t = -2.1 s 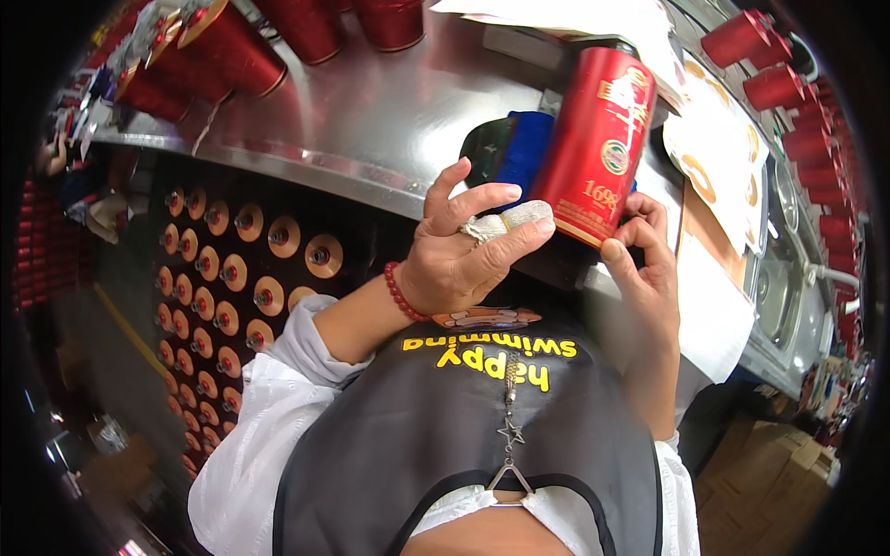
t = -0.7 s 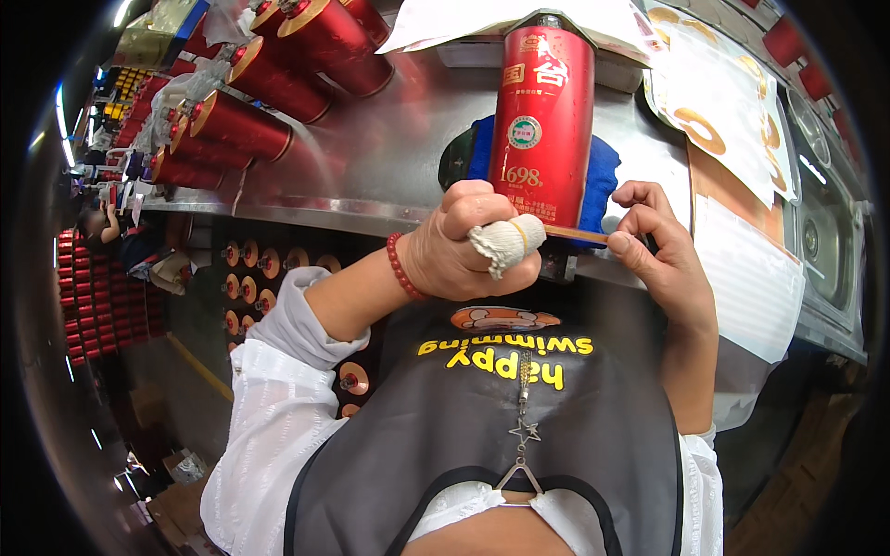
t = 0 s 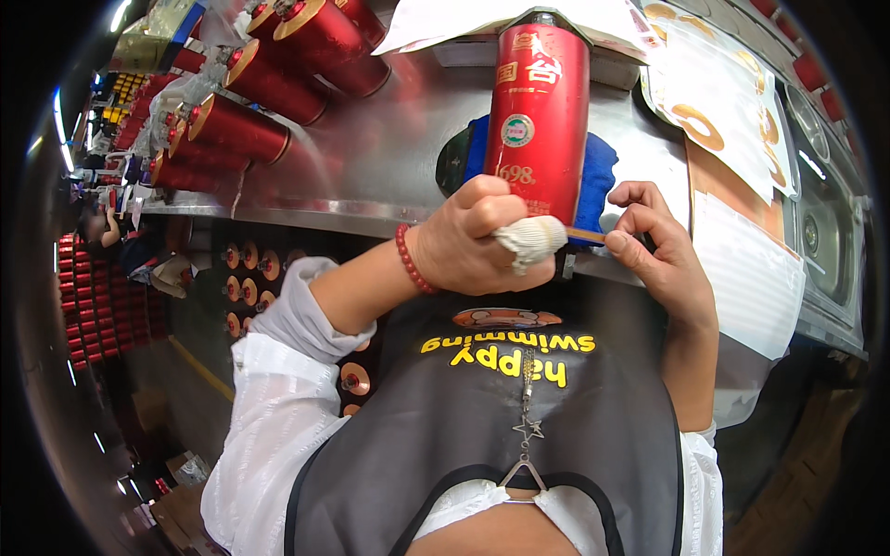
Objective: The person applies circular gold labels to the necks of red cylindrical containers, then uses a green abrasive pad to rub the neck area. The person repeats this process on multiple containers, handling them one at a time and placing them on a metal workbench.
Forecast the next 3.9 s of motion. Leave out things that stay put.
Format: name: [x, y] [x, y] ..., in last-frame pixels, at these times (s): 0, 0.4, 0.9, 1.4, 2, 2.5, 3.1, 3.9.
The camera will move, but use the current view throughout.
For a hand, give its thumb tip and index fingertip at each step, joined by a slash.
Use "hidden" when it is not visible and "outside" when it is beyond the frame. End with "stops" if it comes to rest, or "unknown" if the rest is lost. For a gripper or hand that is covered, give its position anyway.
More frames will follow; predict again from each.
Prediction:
thin gold strip label: [578, 235] [553, 229] [565, 230] [583, 233] [541, 227] [551, 228] [541, 224] [567, 231]
left hand: [517, 242]/[533, 257] [496, 235]/[519, 237] [507, 250]/[523, 265] [527, 248]/[550, 248] [483, 235]/[474, 190] [491, 230]/[501, 219] [527, 226]/[509, 166] [513, 244]/[531, 250]

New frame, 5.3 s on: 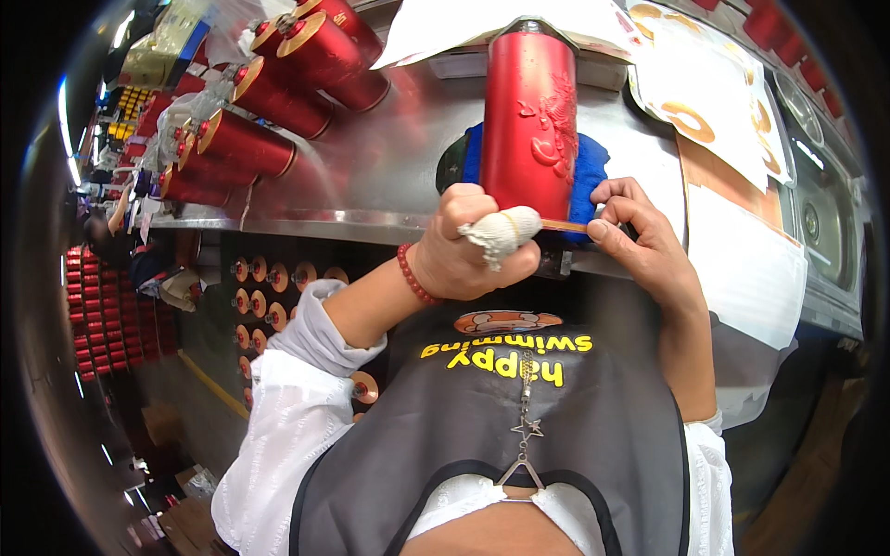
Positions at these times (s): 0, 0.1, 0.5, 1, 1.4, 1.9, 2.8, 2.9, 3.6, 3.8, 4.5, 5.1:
thin gold strip label: [559, 225] [571, 226] [570, 226] [574, 226] [576, 228] [529, 222] [538, 224] [539, 223] [540, 223] [528, 222] [540, 224] [538, 226]
left hand: [510, 247]/[524, 252] [524, 240]/[541, 245] [525, 243]/[536, 251] [527, 246]/[543, 251] [543, 255]/[567, 255] [503, 221]/[478, 151] [522, 209]/[489, 135] [523, 208]/[490, 133] [502, 244]/[519, 228] [513, 227]/[512, 181] [527, 211]/[486, 143] [509, 205]/[481, 149]
right hand: [591, 231]/[607, 241] [593, 230]/[609, 240] [589, 231]/[605, 238] [585, 232]/[600, 233] [582, 230]/[598, 232] [585, 238]/[585, 203] [571, 255]/[551, 218] [571, 254]/[551, 217] [572, 256]/[552, 217] [573, 256]/[553, 218] [574, 257]/[552, 217] [571, 256]/[560, 206]

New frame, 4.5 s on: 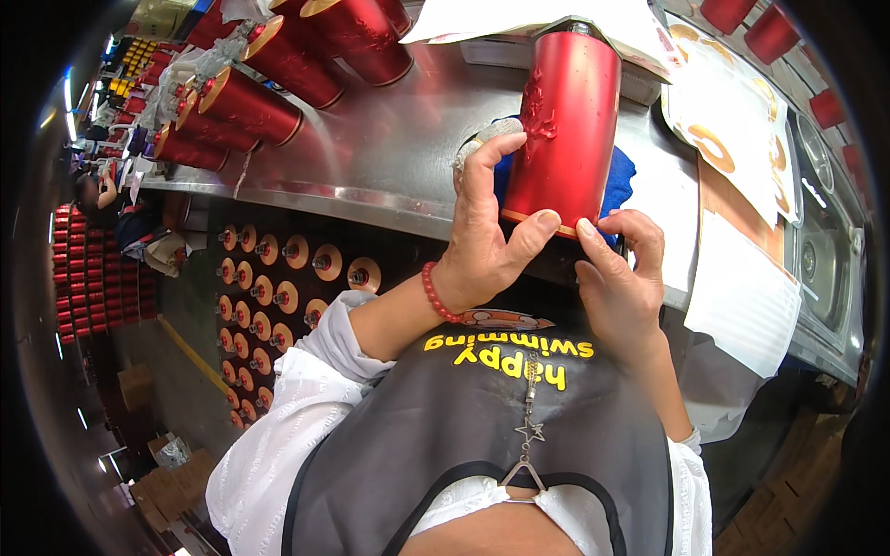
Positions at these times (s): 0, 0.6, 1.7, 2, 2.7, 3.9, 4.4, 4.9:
red bottle with gold shoulder: [565, 132] [562, 133] [566, 134] [580, 122] [588, 132] [266, 133] [259, 135] [259, 135]
left hand: [553, 216]/[517, 138] [536, 207]/[511, 144] [530, 249]/[553, 256] [564, 259]/[584, 261] [575, 17]/[597, 41] [217, 105]/[201, 104] [487, 183]/[467, 113] [386, 125]/[346, 76]
right hand: [587, 266]/[577, 226] [585, 265]/[586, 216] [611, 254]/[636, 195] [630, 245]/[640, 198] [578, 226]/[635, 161] outside outside outside

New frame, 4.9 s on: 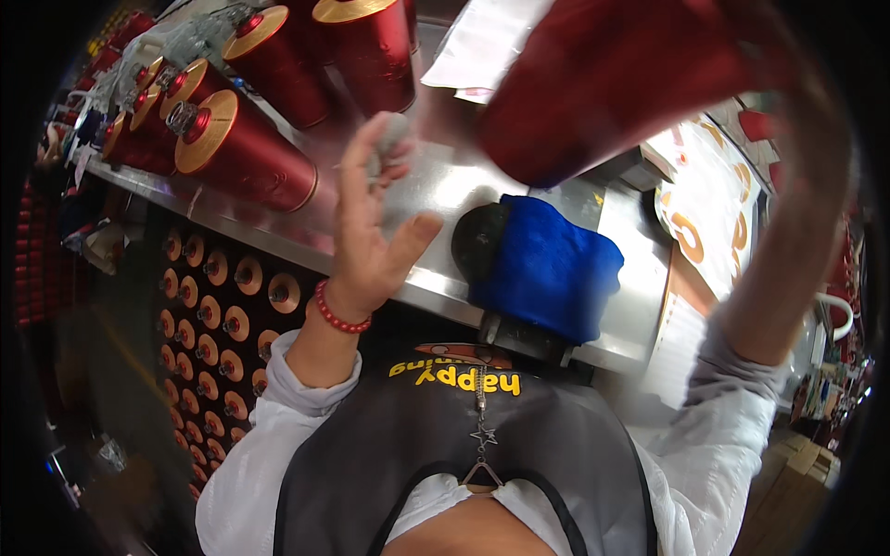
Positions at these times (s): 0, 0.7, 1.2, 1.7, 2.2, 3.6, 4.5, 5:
plain red bottle: [612, 76] [387, 187] [378, 197] stops
large translucent cover sheet: [480, 42] [480, 42] outside [480, 20] [593, 53] [663, 61] [644, 408] hidden
left hand: [441, 219]/[378, 120] [285, 179]/[335, 123] [431, 94]/[440, 100] [429, 95]/[436, 98] [423, 98]/[431, 102] [427, 99]/[437, 107] [208, 195]/[241, 127] [480, 352]/[471, 264]
right hand: outside [477, 116]/[476, 83] [464, 112]/[474, 95] [471, 41]/[475, 36] [682, 84]/[684, 92] [747, 23]/[741, 28] [732, 415]/[733, 407] [688, 243]/[685, 230]

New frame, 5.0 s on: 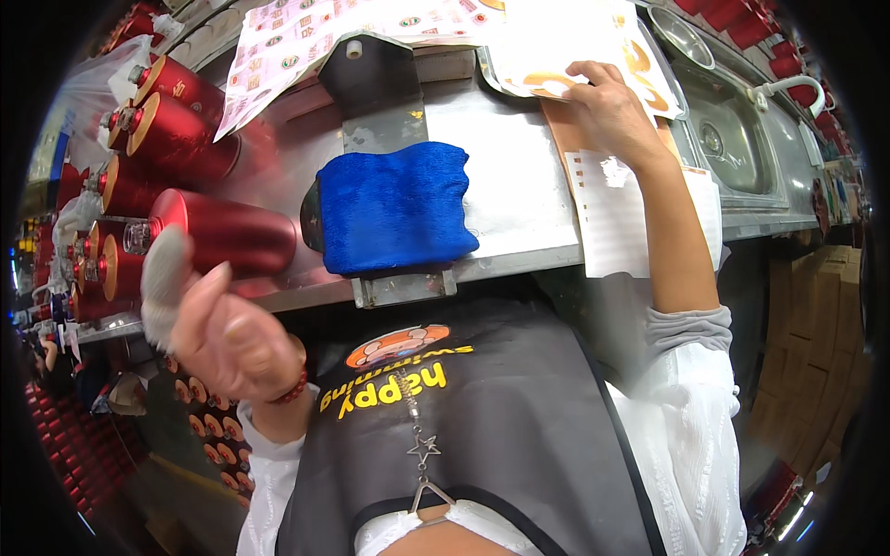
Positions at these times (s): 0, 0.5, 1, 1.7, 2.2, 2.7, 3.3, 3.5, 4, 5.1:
translucent white cover sheet: [570, 42] [571, 50] [576, 71] [571, 54] [570, 53] [577, 56] [606, 1] [665, 1] [792, 290] [706, 298]
left hand: [229, 332]/[202, 265] [548, 94]/[562, 126] [547, 109]/[543, 114] [557, 90]/[555, 98] [567, 120]/[556, 77] [567, 135]/[549, 115] [556, 126]/[545, 112] [554, 125]/[545, 109] [553, 113]/[544, 77] [673, 183]/[661, 177]
right hand: [579, 103]/[568, 93] [587, 115]/[592, 110] [606, 85]/[605, 92] [602, 78]/[606, 83] [597, 70]/[603, 78] [594, 51]/[593, 49] outside outside [832, 340]/[831, 344] [649, 212]/[659, 187]

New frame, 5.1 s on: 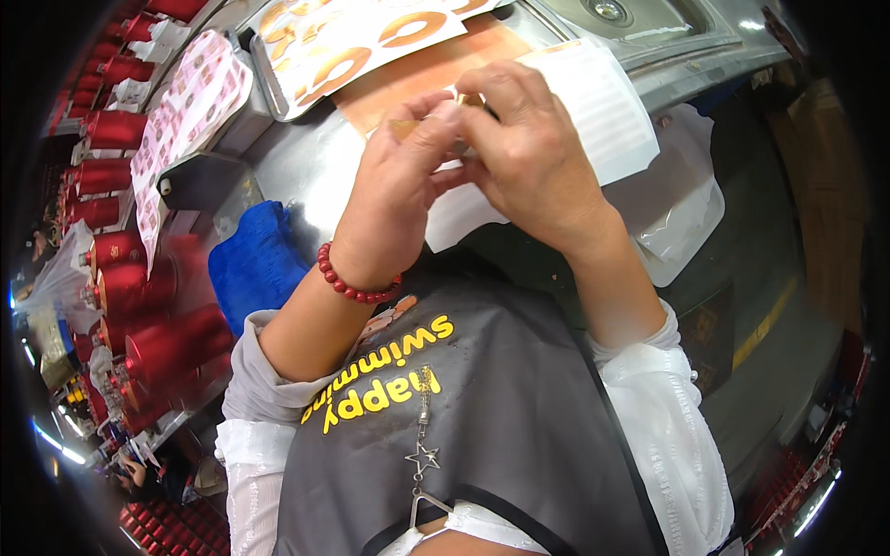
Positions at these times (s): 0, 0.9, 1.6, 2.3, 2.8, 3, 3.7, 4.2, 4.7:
small white cover sheet: [591, 118] [480, 137] [472, 138] [521, 145] [491, 145] [521, 144] [732, 172] [683, 132] hidden
curved gold label: [424, 125] [405, 270] [408, 277] [403, 277] [399, 277] [400, 275] [386, 277] [379, 257] [363, 152]
green abrasive pad: hidden hidden hidden hidden hidden [655, 196] [745, 214] [723, 210] [628, 198]
left hand: [442, 104]/[466, 96] [392, 246]/[415, 207] [398, 260]/[418, 225] [401, 274]/[414, 239] [393, 268]/[418, 234] [391, 267]/[418, 234] [375, 264]/[409, 232] [358, 250]/[376, 207] [334, 165]/[320, 95]
right hand: [475, 145]/[454, 114] [488, 223]/[482, 200] [479, 217]/[469, 212] [660, 129]/[663, 128] [592, 168]/[581, 159] [672, 129]/[672, 117] [760, 207]/[761, 205] [731, 169]/[726, 172] [665, 182]/[611, 143]

